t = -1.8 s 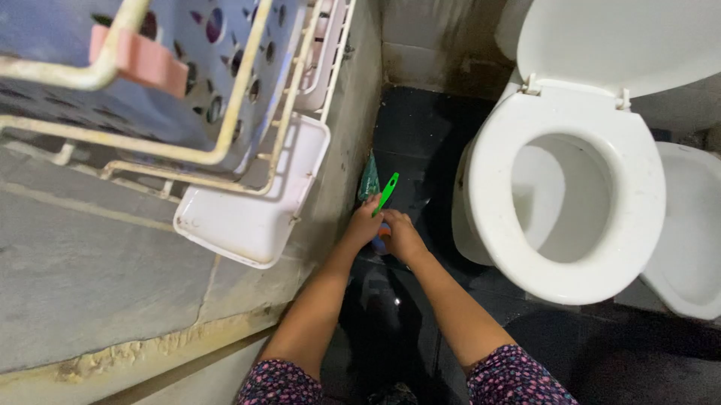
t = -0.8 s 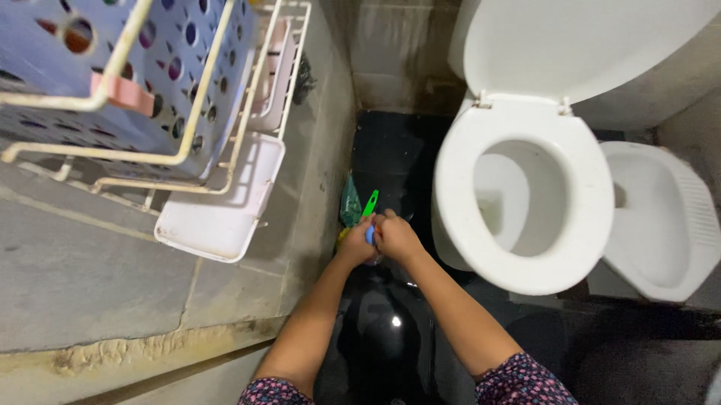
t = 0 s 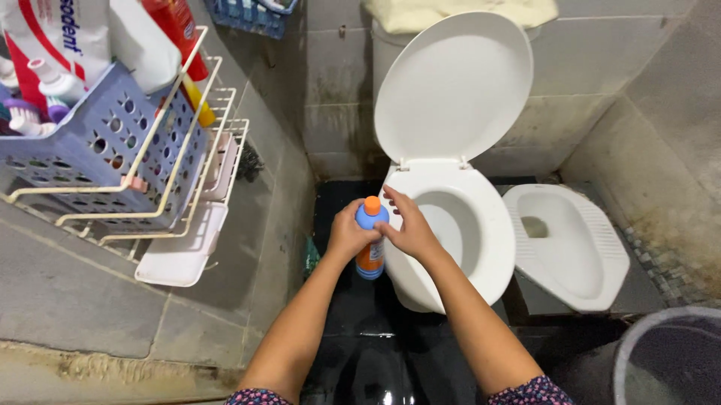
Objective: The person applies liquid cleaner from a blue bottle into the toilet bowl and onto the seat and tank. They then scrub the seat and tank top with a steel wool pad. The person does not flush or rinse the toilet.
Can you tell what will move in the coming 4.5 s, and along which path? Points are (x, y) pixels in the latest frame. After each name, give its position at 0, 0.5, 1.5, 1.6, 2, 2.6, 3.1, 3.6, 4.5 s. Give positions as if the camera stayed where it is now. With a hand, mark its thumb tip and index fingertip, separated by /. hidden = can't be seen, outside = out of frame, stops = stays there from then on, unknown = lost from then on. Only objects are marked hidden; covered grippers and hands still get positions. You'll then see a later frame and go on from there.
blue cleaner bottle with orange label: (371, 242) (417, 224) (483, 239) (487, 238) (487, 239) (491, 243) (491, 261) (506, 274) (479, 282)
orange bottle cap: (372, 205) (404, 179) (458, 197) (457, 193) (456, 198) (437, 197) (406, 219) (404, 224) (405, 213)
left hand: (381, 228)/(368, 202) (426, 204)/(404, 180) (465, 191)/(461, 179) (444, 202)/(460, 194) (463, 191)/(456, 186) (441, 185)/(428, 198) (407, 207)/(399, 219) stops
right hand: (378, 222)/(384, 187) (398, 242)/(424, 199) (478, 261)/(487, 215) (480, 263)/(491, 216) (483, 263)/(491, 219) (483, 269)/(490, 224) (480, 279)/(488, 249) (499, 283)/(512, 268) (463, 265)/(464, 267)

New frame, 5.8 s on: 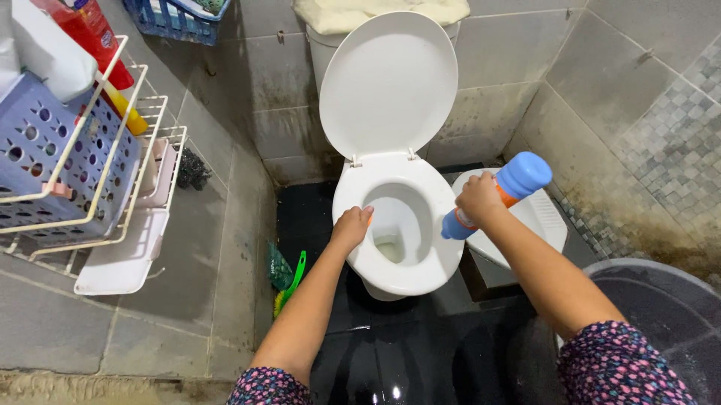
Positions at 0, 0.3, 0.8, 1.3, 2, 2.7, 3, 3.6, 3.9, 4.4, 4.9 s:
blue cleaner bottle with orange label: (493, 197) (521, 184) (495, 187) (475, 210) (549, 231) (528, 217) (473, 203) (423, 117) (404, 70) (375, 30) (386, 34)
white toilet lid: (389, 85) (389, 85) (389, 85) (389, 85) (389, 85) (389, 85) (389, 85) (389, 85) (370, 70) (366, 68) (373, 75)
left hand: (370, 207)/(363, 222) (368, 208)/(361, 223) (351, 203)/(342, 218) (352, 205)/(343, 218) (395, 206)/(385, 221) (400, 207)/(386, 217) (374, 208)/(362, 218) (357, 224)/(346, 229) stops
right hand: (472, 213)/(465, 207) (497, 197)/(496, 183) (474, 193)/(470, 171) (461, 221)/(445, 200) (522, 239)/(509, 223) (513, 233)/(519, 196) (457, 213)/(469, 183) (408, 133)/(422, 93) (392, 89)/(407, 38) (362, 47)/(373, 5) (374, 52)/(386, 5)

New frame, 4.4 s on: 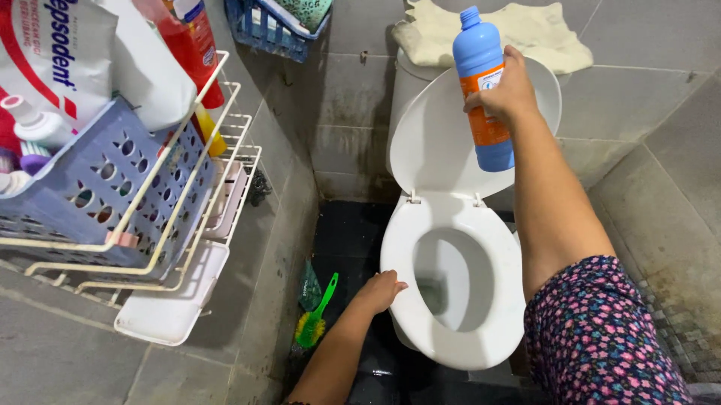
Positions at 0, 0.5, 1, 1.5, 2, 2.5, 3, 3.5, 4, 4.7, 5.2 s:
blue cleaner bottle with orange label: (484, 94) (499, 103) (522, 146) (537, 230) (531, 302) (541, 342) (532, 341) (545, 334) (569, 334) (545, 328) (495, 263)
orange bottle cap: hidden hidden hidden (407, 205) (409, 235) (414, 263) (406, 288) (405, 294) (404, 293) (405, 281) (415, 283)
white toilet lid: (462, 129) (468, 139) (468, 165) (465, 193) (457, 220) (449, 241) (438, 256) (436, 264) stops
left hand: (407, 284)/(394, 283) (406, 286)/(395, 288) (397, 259)/(392, 267) (387, 193)/(412, 198) (393, 224)/(419, 232) (401, 249)/(410, 259) (396, 275)/(399, 285) (397, 280)/(399, 292) (397, 278)/(401, 293) (398, 268)/(401, 282) (418, 271)/(413, 284)
right hand: (466, 110)/(488, 67) (480, 119)/(506, 72) (503, 166)/(518, 136) (517, 247)/(531, 210) (517, 315)/(526, 276) (525, 350)/(525, 316) (523, 350)/(534, 308) (532, 358)/(529, 316) (553, 350)/(555, 308) (539, 346)/(537, 303) (477, 270)/(504, 237)

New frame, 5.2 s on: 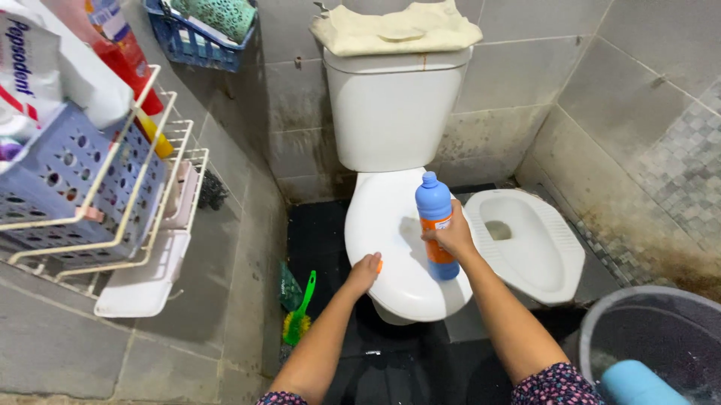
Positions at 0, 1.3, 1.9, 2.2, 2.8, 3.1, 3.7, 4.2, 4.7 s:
blue cleaner bottle with orange label: (437, 228) (432, 210) (417, 177) (410, 129) (413, 111) (422, 112) (466, 86) (489, 72) (506, 69)
orange bottle cap: (379, 266) (375, 216) (353, 163) hidden hidden hidden (268, 42) (220, 25) hidden
cream cloth: (397, 29) (397, 29) (397, 29) (397, 29) (397, 29) (380, 44) (318, 9) outside (249, 0)
left hand: (379, 254)/(378, 267) (389, 214)/(381, 217) (363, 166)/(358, 160) (353, 127)/(354, 130) (346, 59)/(344, 83) (340, 62)/(341, 73) (278, 30)/(274, 23) (230, 15)/(219, 13) (243, 41)/(234, 39)
right hand: (423, 237)/(441, 204) (417, 220)/(442, 194) (402, 184)/(424, 159) (394, 135)/(422, 107) (397, 119)/(423, 86) (407, 122)/(428, 83) (451, 105)/(461, 55) (460, 84)/(459, 46) (470, 76)/(476, 47)

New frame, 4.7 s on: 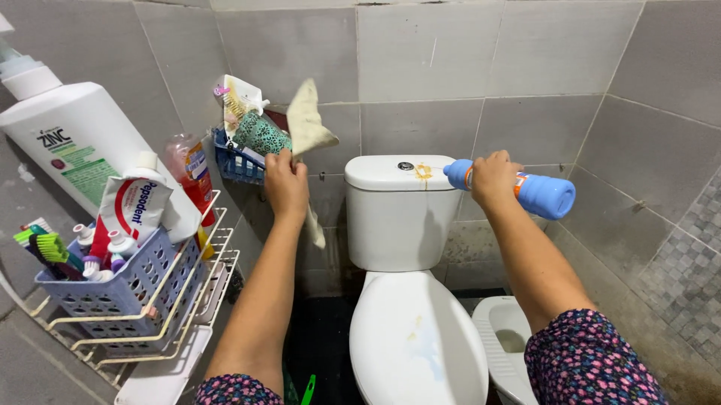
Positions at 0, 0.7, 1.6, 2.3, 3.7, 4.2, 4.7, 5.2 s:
blue cleaner bottle with orange label: (507, 186) (517, 189) (483, 200) (470, 207) (470, 225) (472, 227) (477, 229) (460, 226)
orange bottle cap: hidden hidden hidden (302, 159) hidden (367, 198) hidden hidden
cream cloth: (306, 137) (343, 151) (339, 142) (285, 114) (359, 157) (367, 146) (370, 141) (365, 125)
left hand: (298, 163)/(291, 162) (328, 172)/(324, 171) (324, 170)/(320, 168) (306, 144)/(303, 149) (368, 184)/(351, 193) (358, 185)/(361, 188) (372, 188)/(372, 190) (366, 172)/(357, 170)
right hand: (477, 189)/(481, 167) (487, 195)/(493, 176) (478, 213)/(482, 189) (455, 213)/(464, 184) (457, 232)/(465, 206) (459, 234)/(467, 206) (462, 236)/(473, 205) (447, 233)/(458, 201)

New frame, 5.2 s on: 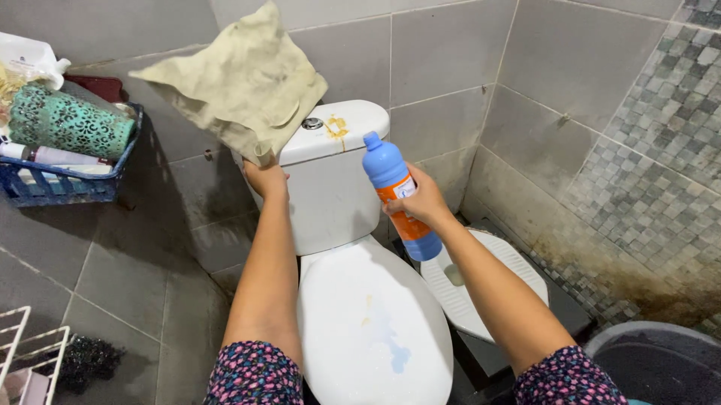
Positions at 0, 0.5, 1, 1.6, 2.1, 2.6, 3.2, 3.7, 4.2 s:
blue cleaner bottle with orange label: (401, 199) (368, 183) (376, 189) (373, 221) (363, 248) (365, 250) (318, 273) (260, 311) (235, 343)
orange bottle cap: hidden hidden hidden (305, 209) (325, 209) (327, 214) (282, 234) (224, 270) (210, 307)
cream cloth: (242, 84) (275, 96) (285, 116) (286, 127) stops
left hand: (269, 149)/(256, 148) (273, 151)/(220, 158) (287, 157)/(226, 164) (313, 207)/(308, 202) (332, 206)/(328, 206) (343, 217)/(322, 190) (288, 241)/(242, 222) (237, 281)/(219, 275) (222, 321)/(203, 298)
right hand: (388, 212)/(393, 168) (352, 196)/(361, 155) (361, 199)/(370, 162) (360, 236)/(366, 199) (358, 267)/(355, 226) (360, 271)/(355, 230) (312, 299)/(305, 249) (250, 334)/(249, 281) (235, 367)/(222, 316)

